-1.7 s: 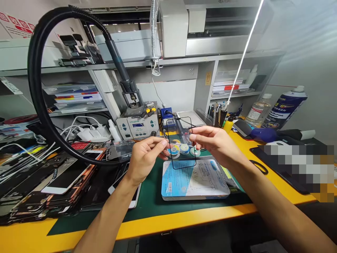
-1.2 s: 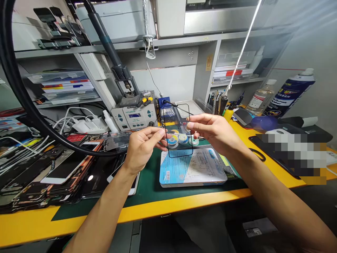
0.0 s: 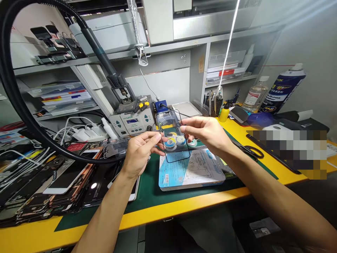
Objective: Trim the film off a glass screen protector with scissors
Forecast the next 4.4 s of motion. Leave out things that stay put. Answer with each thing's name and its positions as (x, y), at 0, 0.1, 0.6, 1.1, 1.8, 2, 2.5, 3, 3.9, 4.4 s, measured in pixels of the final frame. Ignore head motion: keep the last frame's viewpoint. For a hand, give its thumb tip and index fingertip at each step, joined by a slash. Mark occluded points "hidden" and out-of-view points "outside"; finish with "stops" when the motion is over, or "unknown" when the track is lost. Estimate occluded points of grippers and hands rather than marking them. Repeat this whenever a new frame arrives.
black-rimmed glass screen protector: (173, 136) (173, 136) (174, 136) (174, 136) (173, 136) (177, 133) (182, 132) (196, 116) (196, 114) (194, 113)
clear plastic film: (172, 134) (172, 134) (172, 133) (172, 134) (171, 134) (168, 131) (167, 132) (162, 126) (158, 124) (156, 126)
left hand: (162, 136)/(164, 136) (162, 136)/(164, 135) (163, 136)/(164, 137) (162, 136)/(164, 137) (163, 136)/(164, 136) (160, 134)/(163, 135) (163, 140)/(164, 134) (156, 134)/(155, 130) (153, 134)/(154, 129) (152, 134)/(154, 129)
right hand: (179, 129)/(180, 125) (179, 129)/(180, 125) (179, 129)/(180, 124) (180, 128)/(180, 123) (179, 129)/(180, 124) (182, 127)/(184, 122) (186, 124)/(187, 120) (204, 112)/(204, 105) (202, 112)/(204, 103) (201, 113)/(200, 102)

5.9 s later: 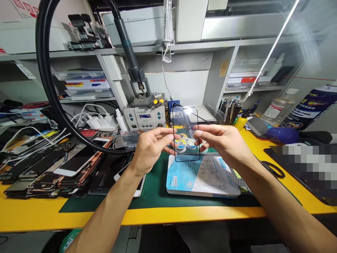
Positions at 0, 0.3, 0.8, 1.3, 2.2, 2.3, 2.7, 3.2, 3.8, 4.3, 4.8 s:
right hand: (195, 133)/(194, 130) (195, 134)/(193, 130) (195, 133)/(193, 129) (195, 134)/(193, 129) (194, 134)/(193, 129) (194, 133)/(193, 129) (194, 134)/(193, 130) (191, 137)/(193, 133) (191, 137)/(194, 134) (191, 138)/(193, 134) (193, 137)/(192, 133)

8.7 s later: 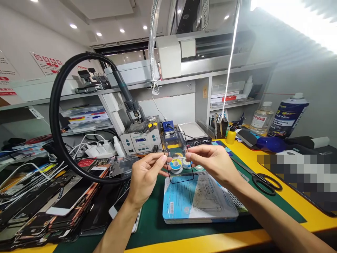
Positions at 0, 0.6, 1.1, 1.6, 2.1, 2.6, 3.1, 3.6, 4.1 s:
right hand: (184, 158)/(185, 155) (191, 152)/(190, 148) (192, 153)/(189, 151) (193, 155)/(189, 152) (191, 154)/(188, 150) (185, 156)/(186, 153) (183, 164)/(187, 165) (183, 163)/(189, 164) (182, 162)/(190, 162)

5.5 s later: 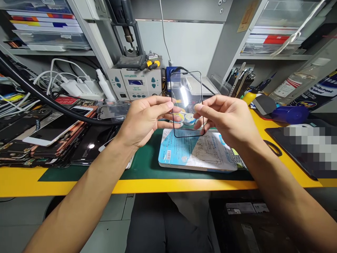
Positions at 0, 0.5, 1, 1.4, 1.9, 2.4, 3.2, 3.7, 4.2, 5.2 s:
black-rimmed glass screen protector: (187, 104) (188, 105) (189, 103) (190, 102) (184, 108) (181, 115) (185, 118) (189, 105) (191, 97) (189, 99)
clear plastic film: (185, 103) (185, 104) (186, 102) (187, 100) (182, 105) (180, 111) (184, 115) (187, 102) (184, 98) (185, 98)
left hand: (176, 105)/(176, 102) (176, 106)/(176, 103) (177, 104)/(176, 103) (177, 100)/(176, 102) (170, 88)/(179, 95) (157, 86)/(174, 94) (159, 91)/(170, 98) (182, 115)/(185, 119) (176, 110)/(178, 113) (178, 109)/(179, 113)
right hand: (193, 107)/(202, 113) (193, 108)/(200, 113) (195, 107)/(201, 110) (199, 105)/(199, 111) (195, 110)/(195, 114) (192, 116)/(195, 121) (197, 118)/(201, 121) (203, 104)/(203, 108) (205, 100)/(199, 102) (203, 102)/(199, 107)

